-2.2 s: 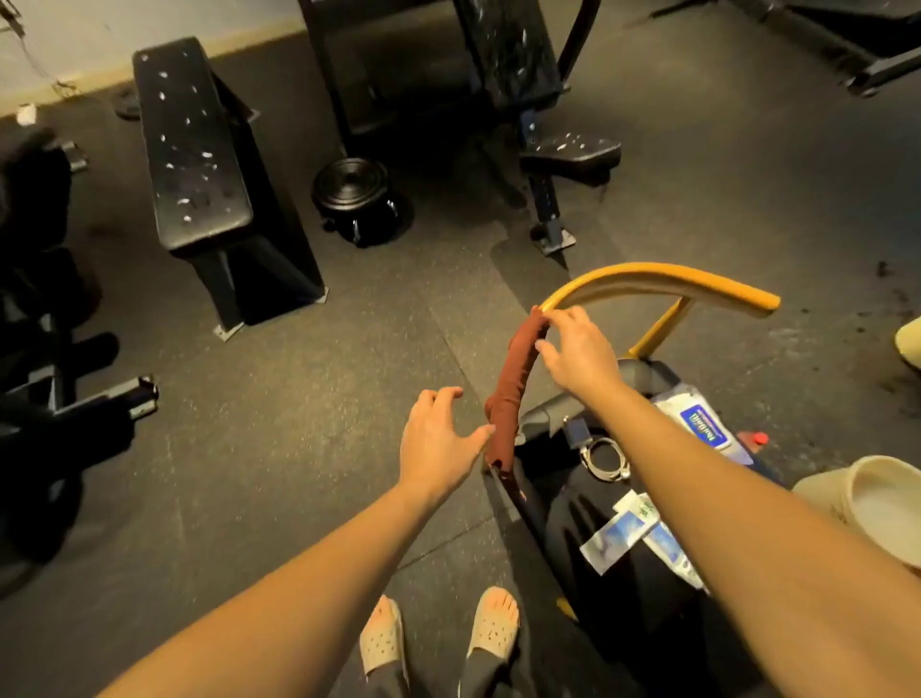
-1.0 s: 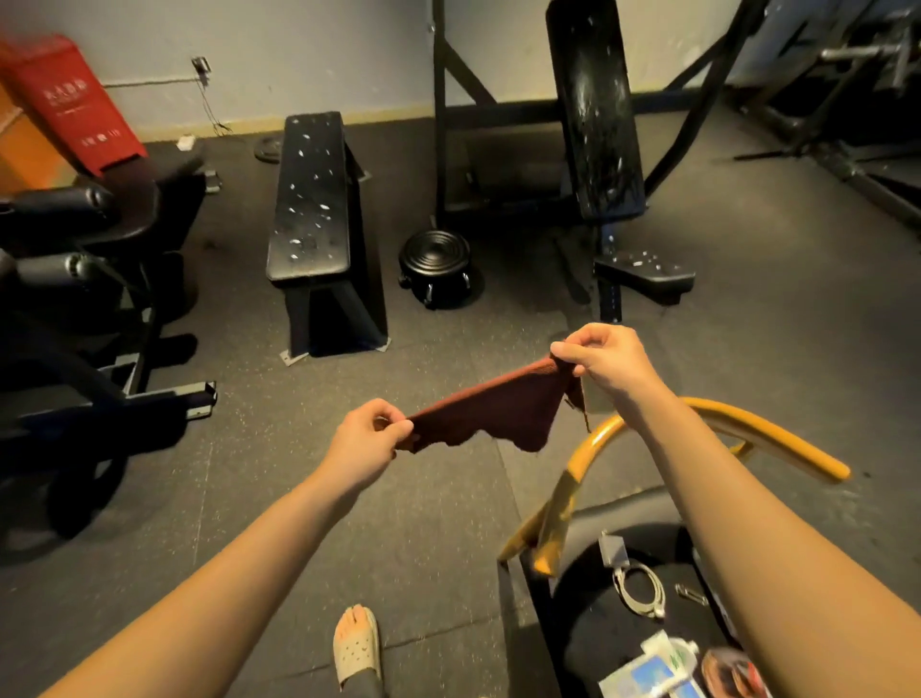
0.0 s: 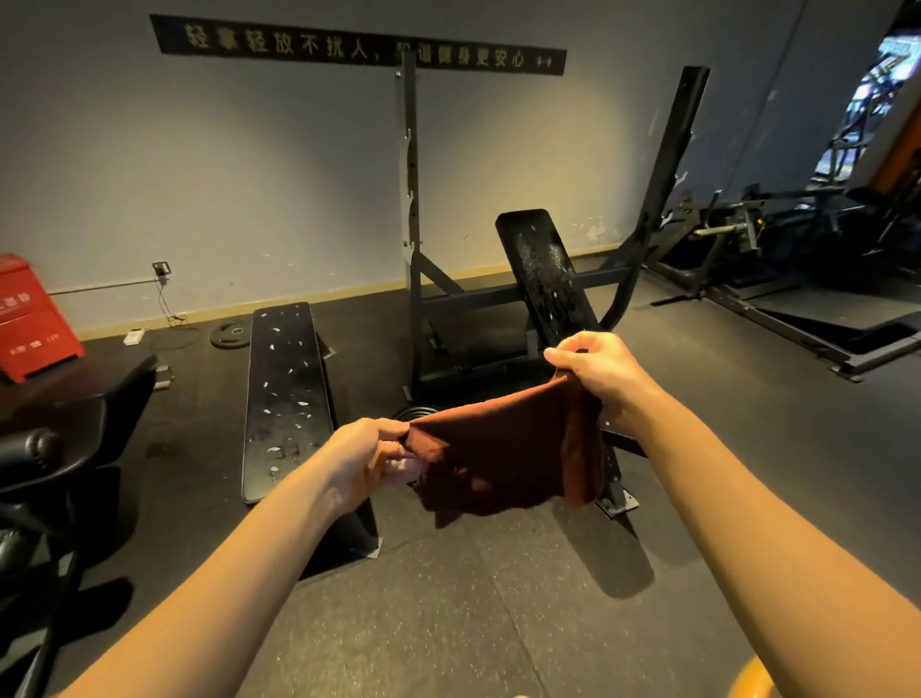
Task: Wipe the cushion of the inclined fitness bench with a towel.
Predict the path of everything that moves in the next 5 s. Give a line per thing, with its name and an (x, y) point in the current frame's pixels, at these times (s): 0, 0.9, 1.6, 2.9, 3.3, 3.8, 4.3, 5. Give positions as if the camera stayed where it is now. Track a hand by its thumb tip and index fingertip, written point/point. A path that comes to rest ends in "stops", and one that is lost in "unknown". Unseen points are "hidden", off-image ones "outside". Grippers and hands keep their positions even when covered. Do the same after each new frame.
reddish-brown towel: (507, 450) (544, 263) (509, 212) (565, 227) (554, 210) (572, 232) (599, 275) (603, 339)
left hand: (405, 436)/(421, 439) (499, 291)/(503, 292) (472, 197)/(472, 190) (559, 218)/(563, 215) (556, 213)/(561, 208) (566, 228)/(574, 233) (599, 263)/(601, 265) (601, 335)/(603, 332)
right hand: (544, 347)/(547, 356) (559, 213)/(553, 200) (557, 204)/(556, 196) (569, 223)/(564, 221) (557, 211)/(552, 214) (589, 221)/(584, 221) (613, 275)/(619, 279) (605, 343)/(607, 346)

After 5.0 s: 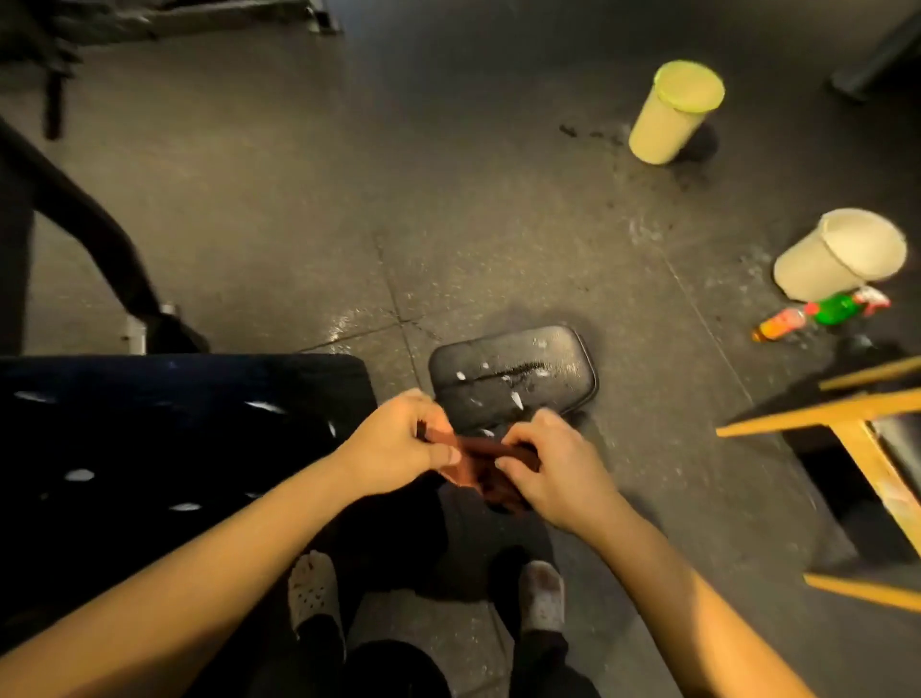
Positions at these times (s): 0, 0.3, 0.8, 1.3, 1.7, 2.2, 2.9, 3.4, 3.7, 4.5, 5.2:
reddish-brown towel: (482, 463) (472, 461) (518, 440) (544, 386) (516, 419) (513, 417) (517, 373) (507, 360) (523, 384) hidden hidden
left hand: (451, 457)/(447, 448) (461, 431)/(447, 434) (498, 452)/(508, 439) (500, 459)/(454, 398) (484, 454)/(453, 399) (483, 454)/(453, 402) (483, 456)/(448, 403) (484, 456)/(451, 400) (485, 472)/(451, 403) (483, 454)/(452, 401) (488, 461)/(452, 409)
right hand: (496, 464)/(501, 457) (482, 454)/(499, 456) (522, 435)/(520, 425) (533, 401)/(535, 390) (530, 430)/(521, 422) (526, 434)/(521, 422) (519, 379)/(520, 371) (506, 367)/(516, 358) (522, 389)/(528, 382) (466, 415)/(470, 407) (504, 374)/(501, 365)

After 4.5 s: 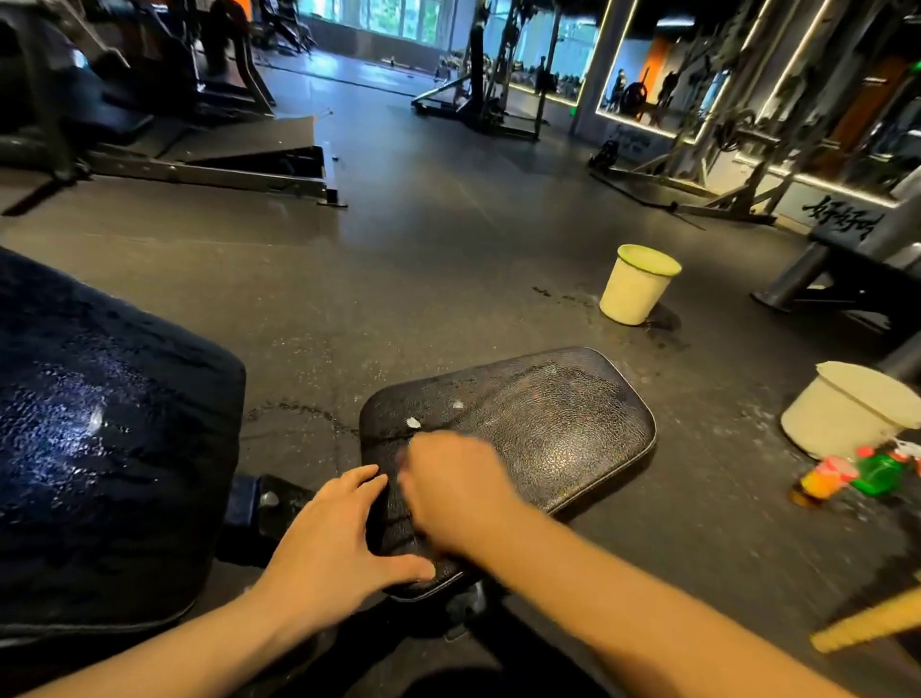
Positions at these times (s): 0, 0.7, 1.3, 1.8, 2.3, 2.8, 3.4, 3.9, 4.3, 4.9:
reddish-brown towel: hidden hidden hidden hidden (482, 413) (460, 452) (417, 459) (431, 476) (420, 491) (429, 443)
left hand: (440, 559)/(391, 453) (451, 570)/(388, 471) (450, 567)/(394, 474) (444, 568)/(390, 488) (431, 461)/(423, 444) (456, 425)/(431, 438) (417, 462)/(415, 458) (417, 469)/(429, 468) (408, 492)/(420, 491) (434, 432)/(432, 430)
right hand: (413, 473)/(423, 463) (489, 408)/(485, 397) (504, 367)/(504, 360) (524, 361)/(522, 362) (467, 390)/(484, 384) (562, 409)/(533, 396) (590, 397)/(605, 370) stops

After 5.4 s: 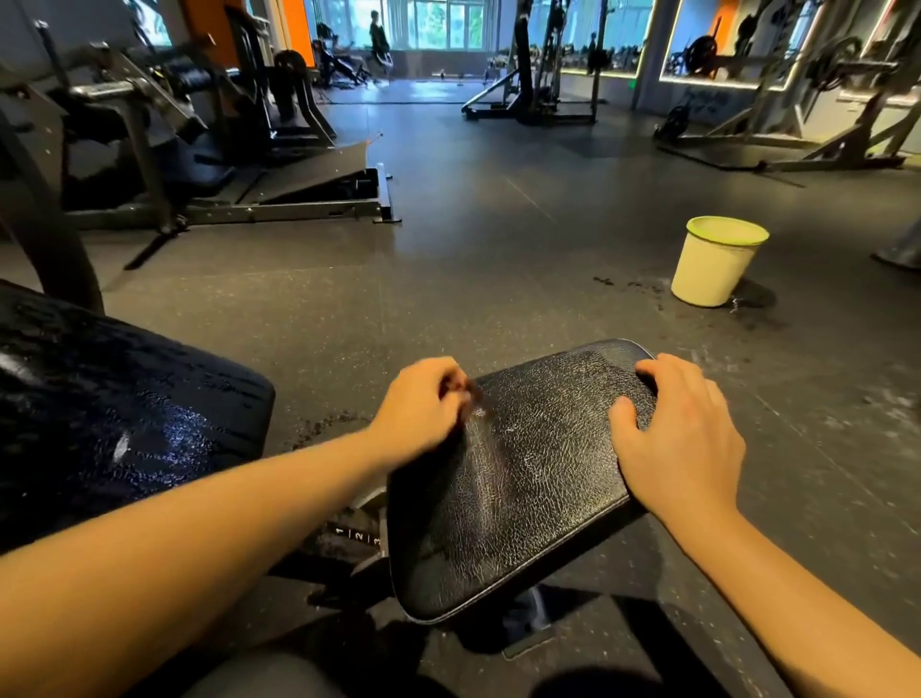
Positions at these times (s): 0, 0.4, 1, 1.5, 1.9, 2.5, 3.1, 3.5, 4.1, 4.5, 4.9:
reddish-brown towel: (463, 396) (459, 392) (527, 473) (519, 496) (524, 489) (490, 396) (462, 485) (483, 442) (526, 380) (565, 355) (594, 332)
left hand: (459, 394)/(461, 397) (464, 393)/(464, 393) (526, 464)/(530, 459) (536, 484)/(533, 479) (537, 474)/(536, 471) (500, 403)/(498, 395) (457, 493)/(460, 472) (472, 445)/(487, 434) (524, 385)/(530, 376) (567, 359)/(573, 354) (603, 336)/(609, 333)
right hand: (627, 397)/(640, 370) (626, 398)/(641, 370) (624, 399)/(638, 370) (622, 400)/(635, 373) (624, 400)/(635, 371) (627, 399)/(637, 371) (629, 399)/(639, 373) (628, 400)/(638, 372) (656, 381)/(642, 360) (696, 373)/(660, 357) (706, 373)/(674, 364)

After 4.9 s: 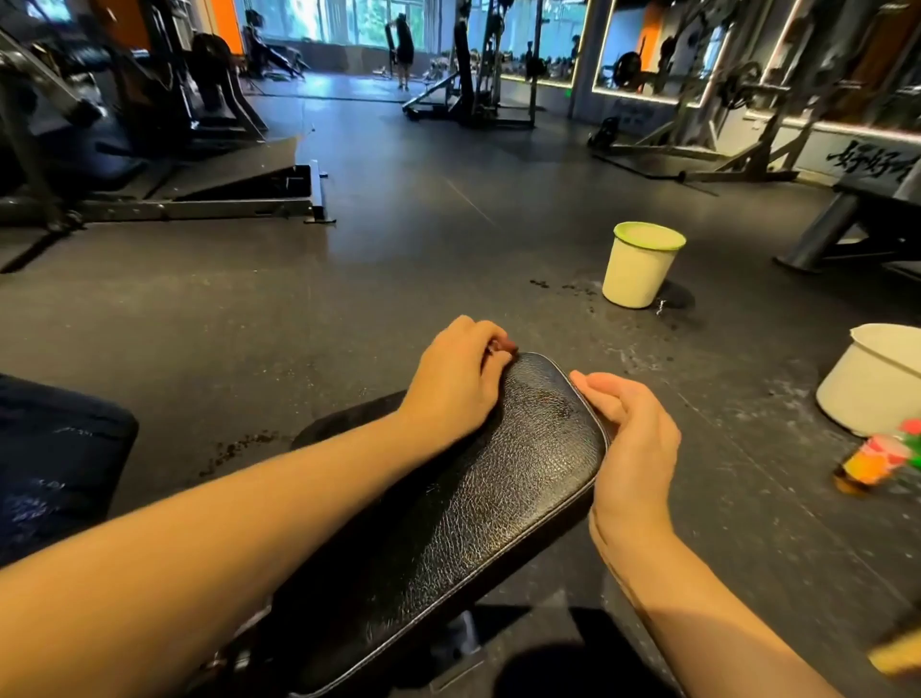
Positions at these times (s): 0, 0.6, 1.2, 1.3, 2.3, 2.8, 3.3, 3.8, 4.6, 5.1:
reddish-brown towel: (502, 347) (570, 387) (556, 490) (527, 588) (637, 465) (595, 531) (528, 582) (629, 560) (619, 426) (576, 370)
left hand: (511, 351)/(518, 348) (572, 394)/(576, 384) (560, 496)/(569, 484) (516, 601)/(539, 584) (480, 536)/(456, 507) (447, 535)/(437, 505) (407, 539)/(395, 507) (446, 508)/(430, 473) (608, 475)/(556, 395) (611, 460)/(552, 394)
right hand: (609, 390)/(579, 380) (654, 393)/(600, 381) (631, 390)/(599, 384) (632, 398)/(608, 391) (632, 468)/(646, 472) (600, 529)/(607, 525) (533, 580)/(544, 577) (642, 570)/(661, 547) (606, 417)/(618, 420) (574, 373)/(581, 375)

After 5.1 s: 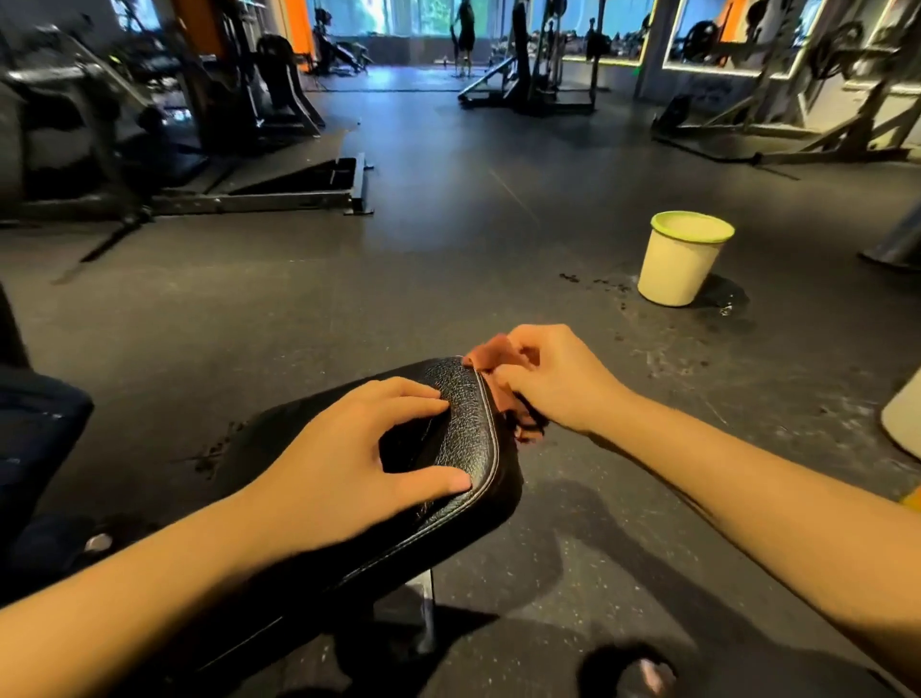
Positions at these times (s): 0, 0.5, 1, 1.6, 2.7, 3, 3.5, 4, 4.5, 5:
reddish-brown towel: (504, 377) (487, 361) (516, 374) (447, 622) (398, 308) (446, 341) (434, 350) (403, 362) (284, 393) (238, 415)
left hand: (471, 483)/(454, 404) (458, 465)/(455, 405) (472, 366)/(457, 357) (452, 388)/(448, 386) (406, 309)/(397, 294) (446, 346)/(456, 339) (434, 350)/(448, 355) (394, 361)/(408, 367) (269, 393)/(287, 399) (215, 429)/(238, 418)
right hand: (503, 381)/(508, 383) (484, 358)/(487, 357) (513, 376)/(518, 364) (457, 602)/(466, 601) (471, 334)/(470, 331) (454, 343)/(458, 367) (486, 372)/(479, 374) (468, 348)/(456, 355) (372, 346)/(375, 361) (349, 373)/(359, 392)

